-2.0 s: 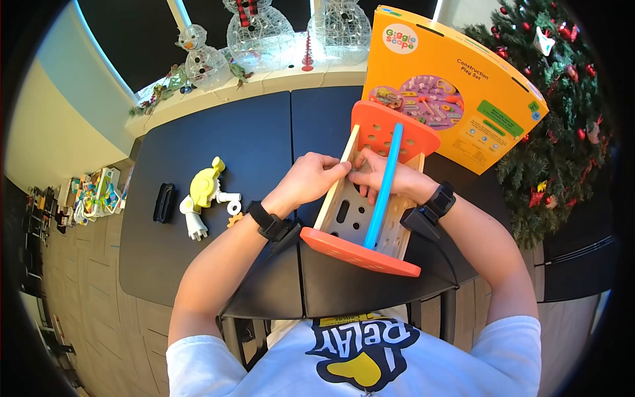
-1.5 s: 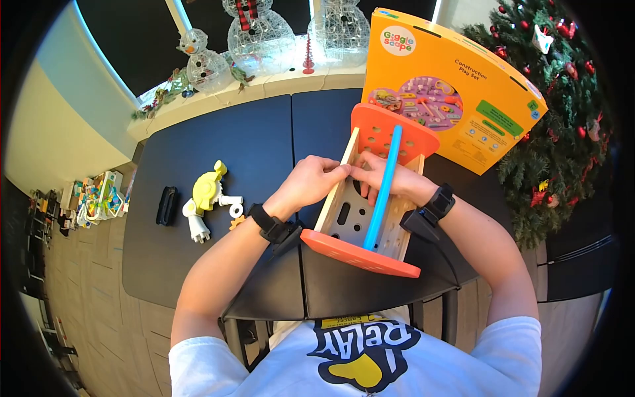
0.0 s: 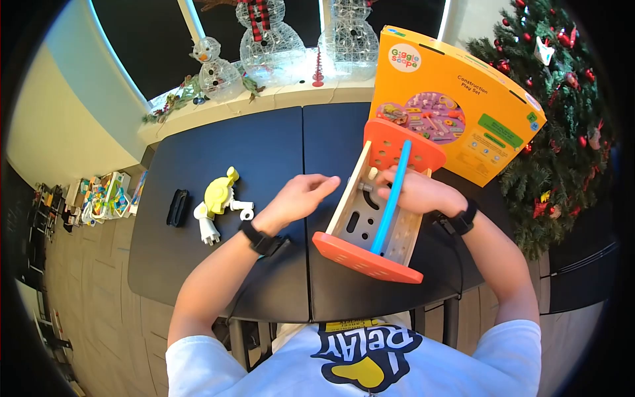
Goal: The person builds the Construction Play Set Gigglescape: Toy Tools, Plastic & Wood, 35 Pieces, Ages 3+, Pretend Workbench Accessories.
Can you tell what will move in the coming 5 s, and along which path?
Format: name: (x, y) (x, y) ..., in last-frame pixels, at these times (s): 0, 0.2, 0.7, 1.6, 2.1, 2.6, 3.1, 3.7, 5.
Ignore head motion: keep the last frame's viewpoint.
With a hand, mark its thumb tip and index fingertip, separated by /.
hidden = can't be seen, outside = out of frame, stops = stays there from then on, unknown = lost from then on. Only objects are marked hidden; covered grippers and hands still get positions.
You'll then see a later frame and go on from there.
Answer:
wooden toolbox with red ends and blue handle: (381, 206) (381, 206) (375, 197) (356, 175) (357, 158) (350, 155) (350, 170) stops
gray toy bolt: (365, 187) (365, 187) (366, 177) (364, 152) (378, 111) (376, 162) (377, 192) stops
left hand: (336, 179)/(333, 185) (317, 201)/(323, 187) (306, 224)/(310, 215) (273, 143)/(298, 162) (259, 136)/(277, 139) (286, 188)/(271, 152) (271, 207)/(269, 182) (228, 213)/(220, 206) (234, 215)/(234, 206)
right hand: (381, 191)/(380, 183) (414, 176)/(414, 176) (432, 149)/(429, 134) (431, 127)/(402, 139) (452, 129)/(421, 123) (414, 191)/(421, 127) (414, 198)/(417, 145) (398, 188)/(391, 153) (386, 197)/(376, 163)

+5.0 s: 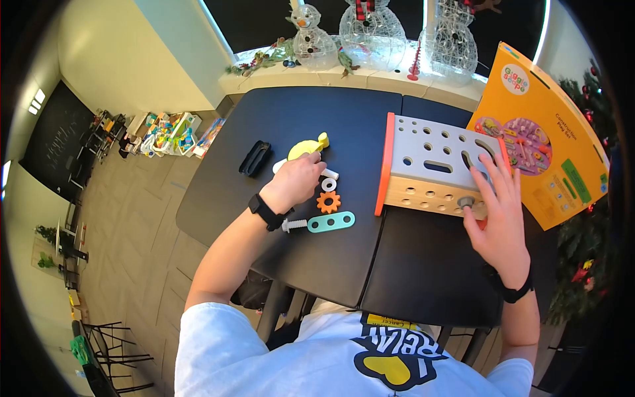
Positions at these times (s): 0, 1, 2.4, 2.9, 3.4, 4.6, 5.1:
orange gear: (328, 202) (328, 202) (328, 202) (353, 192) (399, 210) (442, 226) (438, 217)
white toy bolt: (329, 174) hidden hidden hidden hidden (443, 217) (437, 210)
left hand: (315, 181)/(318, 172) (323, 204)/(332, 192) (335, 197)/(340, 187) (352, 205)/(345, 183) (387, 232)/(393, 189) (425, 235)/(422, 211) (423, 221)/(440, 177)
right hand: (474, 209)/(476, 173) (379, 253)/(374, 232) (376, 250)/(374, 232) (382, 243)/(382, 224) (393, 222)/(389, 218) (427, 246)/(428, 210) (428, 226)/(427, 210)

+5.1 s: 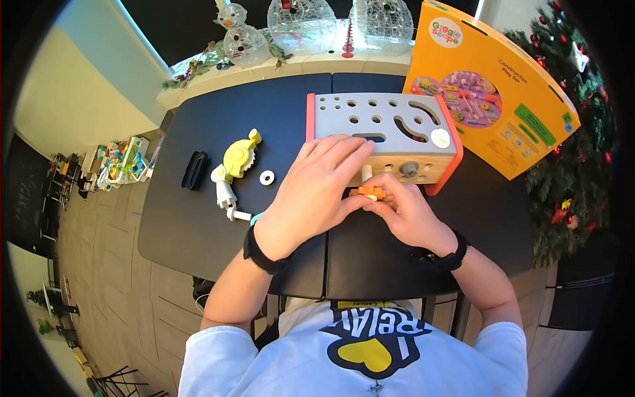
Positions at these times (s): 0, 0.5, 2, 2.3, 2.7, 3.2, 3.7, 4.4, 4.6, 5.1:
wooden toolbox with red ends and blue handle: (383, 139) (388, 138) (374, 135) (374, 135) (374, 135) (367, 132) (370, 131) (365, 133) stops
yellow toy circular saw: (236, 163) (236, 163) (236, 163) (240, 158) (233, 152) (269, 85) (307, 76) (304, 82) stops
orange gear: (371, 193) (375, 177) (357, 165) stops
white toy bolt: (369, 186) (371, 182) (358, 172) stops
left hand: (362, 198)/(368, 149) (363, 191)/(370, 138) (341, 154)/(334, 131) (243, 144)/(226, 135) (217, 172)/(207, 157) (278, 85)/(269, 54) (308, 81)/(312, 53) (309, 89)/(309, 54) (308, 91)/(305, 56) (303, 100)/(304, 59)
right hand: (371, 202)/(366, 186) (375, 187)/(363, 171) (425, 164)/(426, 148) (425, 156)/(430, 117) (408, 158)/(411, 123) stops

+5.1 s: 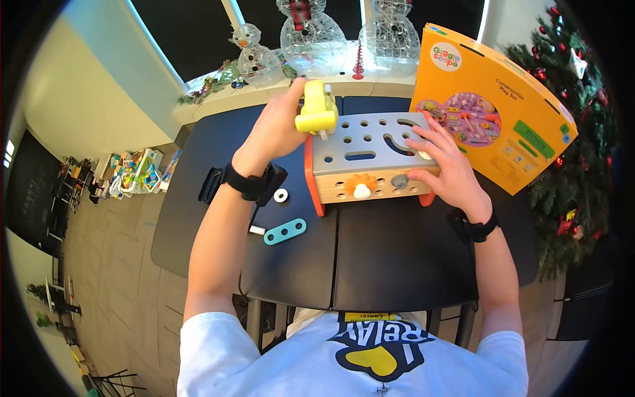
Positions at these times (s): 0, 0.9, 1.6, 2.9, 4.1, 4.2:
wooden toolbox with red ends and blue handle: (370, 158) (377, 178) (374, 176) (377, 166) (375, 170) (374, 171)
yellow toy circular saw: (317, 109) (367, 130) (367, 130) (326, 87) (330, 107) (330, 106)
orange gear: (360, 186) (360, 186) (360, 186) (371, 169) (358, 135) (358, 134)
white toy bolt: (361, 192) (361, 192) (361, 192) (378, 168) (358, 127) (357, 127)
gray toy bolt: (257, 230) (254, 210) (279, 179) hidden hidden hidden
left hand: (317, 124)/(319, 86) (262, 207)/(258, 203) (307, 172)/(301, 164) (313, 155)/(312, 135) (290, 176)/(288, 167) (286, 184)/(283, 172)
right hand: (412, 176)/(412, 145) (434, 178)/(426, 151) (428, 180)/(425, 149) (402, 192)/(364, 143) (368, 155)/(343, 119) (360, 152)/(340, 122)

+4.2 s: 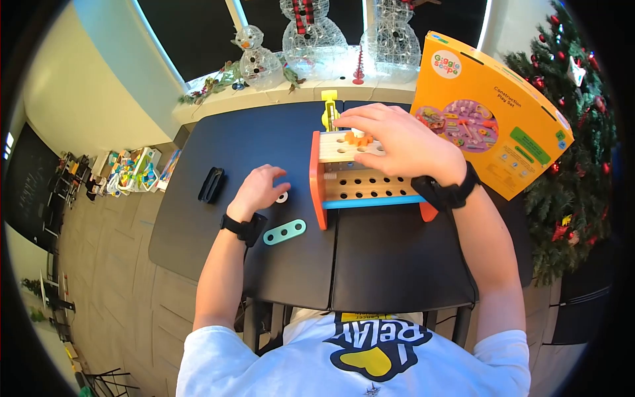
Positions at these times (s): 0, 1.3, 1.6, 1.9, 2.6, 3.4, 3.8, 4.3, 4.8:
white round nut: (282, 197) (344, 185) (347, 182) (341, 175) stops
left hand: (286, 186)/(283, 175) (300, 157)/(301, 155) (310, 168)/(307, 165) (312, 169)/(314, 171) (313, 170)/(313, 173) stops
right hand: (360, 155)/(342, 125) (349, 193)/(346, 183) (347, 189)/(349, 181) (341, 175)/(340, 167) (341, 172)/(336, 165) (343, 175)/(337, 168) (342, 175)/(337, 169) (346, 183)/(339, 173) (344, 180)/(341, 173)

